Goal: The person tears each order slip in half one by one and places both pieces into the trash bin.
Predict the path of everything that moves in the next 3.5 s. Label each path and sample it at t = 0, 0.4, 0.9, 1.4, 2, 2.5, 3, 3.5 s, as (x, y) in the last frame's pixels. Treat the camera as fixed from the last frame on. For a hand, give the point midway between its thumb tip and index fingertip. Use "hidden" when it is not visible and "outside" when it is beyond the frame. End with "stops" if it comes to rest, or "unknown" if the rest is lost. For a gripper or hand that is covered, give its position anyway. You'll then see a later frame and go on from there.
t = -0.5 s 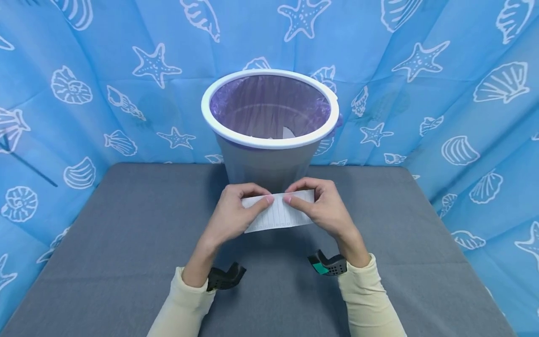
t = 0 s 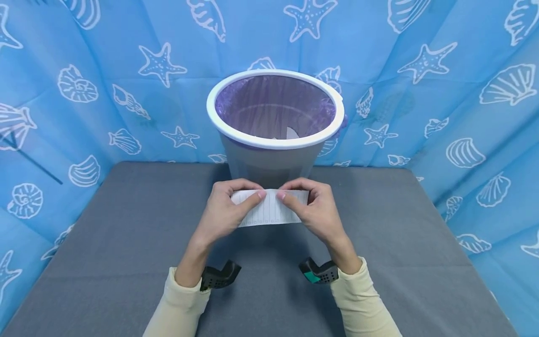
white paper order slip: (269, 208) (269, 208) (271, 213) (259, 204) (242, 201) (239, 193) (243, 96) (252, 81)
white paper order slip half: hidden hidden hidden hidden (294, 198) (305, 188) (312, 97) (299, 76)
left hand: (270, 194) (272, 195) (273, 196) (261, 187) (248, 182) (247, 170) (257, 64) (261, 53)
right hand: (284, 195) (283, 196) (284, 199) (291, 192) (306, 187) (317, 174) (319, 72) (296, 54)

